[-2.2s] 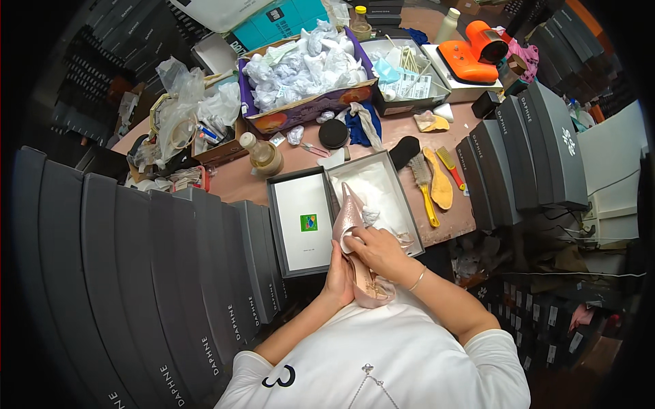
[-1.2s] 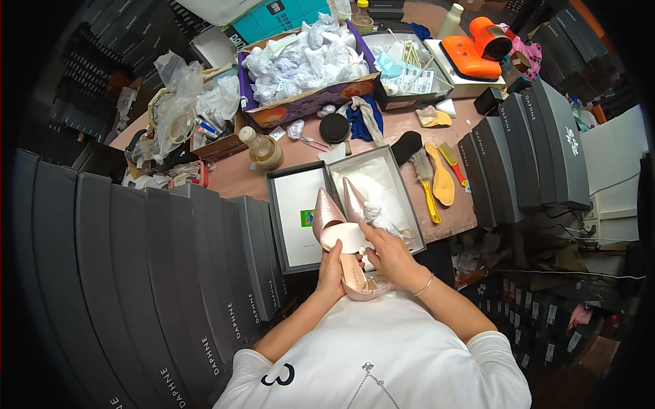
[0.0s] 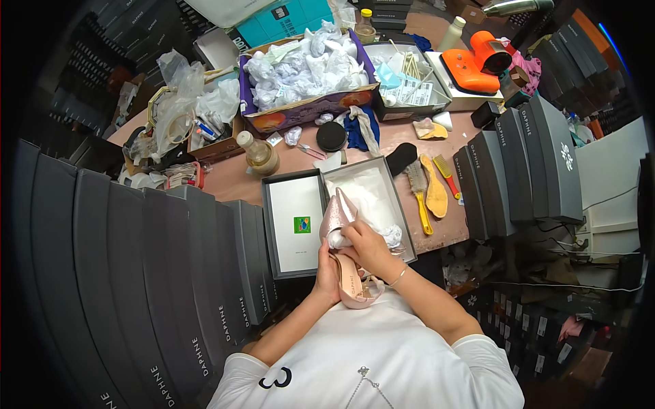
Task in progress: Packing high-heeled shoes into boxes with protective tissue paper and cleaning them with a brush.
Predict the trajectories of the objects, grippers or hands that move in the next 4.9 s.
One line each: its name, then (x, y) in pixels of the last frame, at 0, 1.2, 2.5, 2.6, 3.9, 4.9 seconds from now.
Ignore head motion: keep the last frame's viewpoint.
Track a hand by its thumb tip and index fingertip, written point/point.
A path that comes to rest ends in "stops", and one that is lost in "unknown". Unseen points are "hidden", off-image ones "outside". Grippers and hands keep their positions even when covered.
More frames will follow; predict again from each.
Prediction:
pink satin high-heeled shoe: (345, 252) (289, 232) (289, 232) (289, 232) (290, 225) (332, 252)
pink satin high-heeled shoe: (350, 210) (361, 226) (353, 250) (352, 251) (362, 232) (371, 242)
crumpled white tissue wad: (392, 236) hidden (350, 237) (350, 239) hidden hidden
left hand: (318, 239)/(355, 245) (360, 227)/(363, 230) (337, 236)/(361, 244) (335, 236)/(360, 245) (293, 232)/(296, 223) (323, 223)/(338, 217)
right hand: (342, 250)/(345, 236) (376, 259)/(373, 247) (353, 242)/(354, 225) (352, 245)/(353, 227) (368, 241)/(357, 234) (365, 210)/(348, 221)

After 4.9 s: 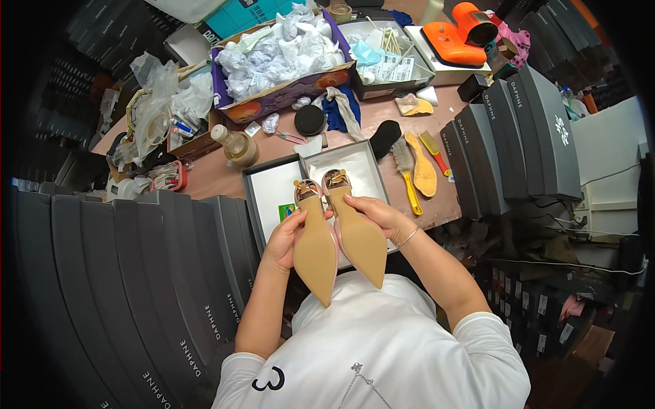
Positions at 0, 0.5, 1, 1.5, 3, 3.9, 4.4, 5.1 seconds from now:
pink satin high-heeled shoe: (314, 240) (325, 207) (348, 281) (332, 275) (297, 261) (297, 267) (324, 260) (301, 251)
pink satin high-heeled shoe: (355, 227) (356, 179) stops
yellowish cleaning cloth: (413, 105) (413, 105) (413, 105) (407, 106) (226, 145) (229, 138) (321, 202) (321, 206)
left hand: (304, 211)/(319, 204) (286, 202)/(299, 195) (362, 240)/(380, 251) (332, 241)/(356, 239) (271, 231)/(296, 220) (264, 239)/(292, 227) (303, 227)/(325, 217) (298, 217)/(324, 217)
right hand: (346, 195)/(330, 207) (352, 240)/(339, 204) (368, 258)/(355, 246) (409, 112)/(403, 100) (234, 146)/(217, 132) (238, 139)/(225, 121) (322, 245)/(324, 237) (324, 222)/(330, 218)

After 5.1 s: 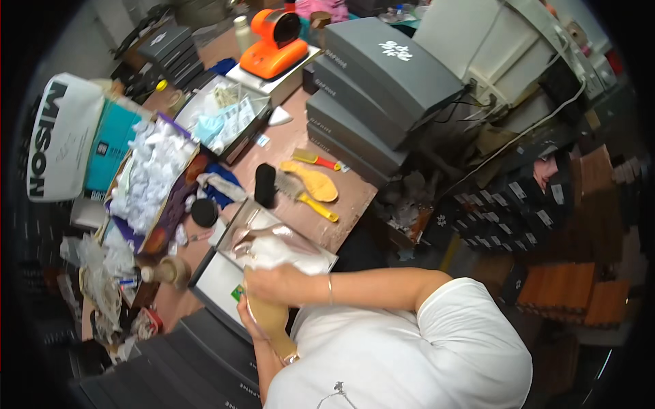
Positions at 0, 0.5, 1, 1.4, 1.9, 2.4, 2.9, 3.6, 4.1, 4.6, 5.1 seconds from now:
pink satin high-heeled shoe: (268, 317) (288, 322) (289, 319) (278, 320) (229, 289) stops
pink satin high-heeled shoe: (278, 235) (278, 235) (278, 235) (278, 235) (275, 234) (222, 235) (288, 279) (288, 302) (282, 307) stops
yellowish cleaning cloth: (243, 281) (242, 284) (257, 280) (272, 324) (318, 253) (319, 190) (271, 245) (281, 301) (266, 316) stops
left hand: (238, 298)/(257, 284) (244, 303)/(265, 286) (251, 302)/(266, 281) (243, 301)/(259, 281) (268, 249)/(266, 229) (239, 235)/(261, 230) (264, 271)/(282, 249) (258, 282)/(279, 263) (256, 289)/(269, 270) (253, 288)/(274, 272) (249, 288)/(275, 273)
right hand: (255, 290)/(257, 284) (264, 319)/(262, 313) (268, 300)/(268, 293) (274, 313)/(275, 306) (300, 243)/(301, 243) (309, 183)/(309, 179) (254, 244)/(256, 245) (284, 295)/(279, 287) (272, 310)/(280, 301) (279, 309)/(285, 300) (273, 309)/(277, 301)

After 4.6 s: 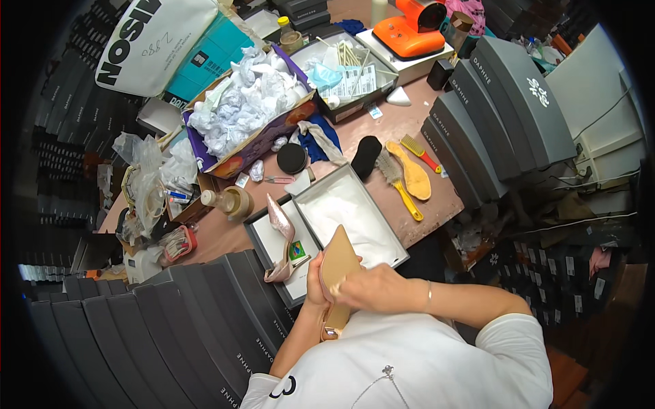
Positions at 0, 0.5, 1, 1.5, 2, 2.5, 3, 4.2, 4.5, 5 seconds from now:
pink satin high-heeled shoe: (337, 280) (343, 278) (331, 256) (310, 247) (303, 262) (290, 256) (299, 258) (337, 252) (307, 303) (325, 293)
yellowish cleaning cloth: (335, 290) (330, 288) (372, 169) (379, 170) stops
left hand: (321, 255)/(348, 247) (316, 253)/(348, 248) (304, 225)/(342, 219) (268, 224)/(296, 201) (267, 233)/(290, 213) (291, 247)/(303, 236) (309, 254)/(314, 236) (308, 287)/(327, 264) (313, 279)/(338, 267) (309, 274)/(329, 259)
right hand: (344, 287)/(354, 281) (339, 285)/(347, 278) (373, 193)/(373, 173) (360, 297)/(343, 275) (360, 309)/(348, 279) (391, 282)/(390, 232) (370, 323)/(356, 256) (343, 306)/(330, 267) (342, 314)/(316, 280) (294, 138)/(292, 138)

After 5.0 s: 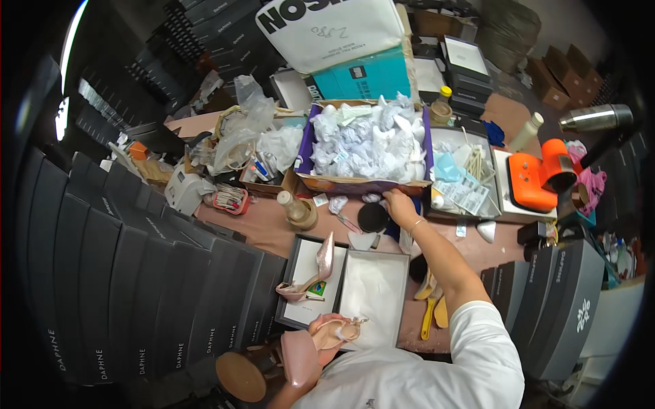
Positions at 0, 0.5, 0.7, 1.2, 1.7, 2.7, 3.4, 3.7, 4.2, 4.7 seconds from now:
pink satin high-heeled shoe: (317, 344) (324, 337) (322, 318) (322, 316) (310, 310) (311, 308) (317, 323) (318, 323) (312, 321) (359, 321)
clear plastic bottle with white cap: (293, 207) (293, 207) (293, 207) (293, 207) (293, 207) (292, 208) (298, 204) (329, 191) (293, 209) (289, 212)
small white wiping cloth: (387, 200) (396, 191) (422, 225) (360, 300) (355, 320) (302, 204) (312, 199) (355, 212) (311, 217) (360, 350)
left hand: (315, 316)/(339, 318) (331, 311)/(355, 314) (333, 296)/(358, 301) (317, 305)/(330, 299) (305, 299)/(329, 300) (305, 299)/(328, 297) (311, 312)/(333, 313) (314, 316)/(335, 314) (305, 319)/(323, 315) (342, 333)/(354, 330)
right hand: (387, 202)/(385, 199) (411, 192)/(414, 195) (419, 227)/(434, 234) (362, 310)/(364, 308) (363, 324)/(363, 319) (291, 196)/(290, 191) (307, 194)/(305, 178) (364, 186)/(369, 184) (300, 198)/(296, 189) (368, 358)/(362, 351)

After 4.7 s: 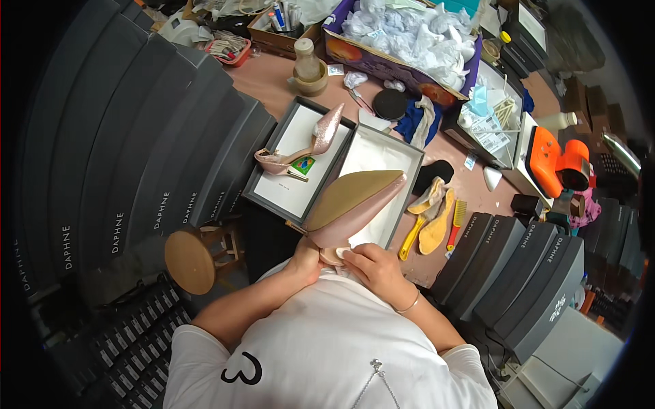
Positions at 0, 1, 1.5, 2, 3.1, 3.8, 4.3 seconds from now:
pink satin high-heeled shoe: (347, 217) (377, 222) (384, 229) (392, 230) (398, 233) (395, 236) (391, 231)
left hand: (324, 227)/(337, 226) (339, 227)/(352, 242) (342, 227)/(350, 246) (345, 227)/(350, 252) (349, 229)/(360, 250) stops
right hand: (350, 266)/(346, 255) (358, 269)/(353, 262) (361, 273)/(356, 266) (360, 274)/(357, 266) (360, 270)/(358, 265) (366, 275)/(363, 269) (360, 271)/(357, 264)

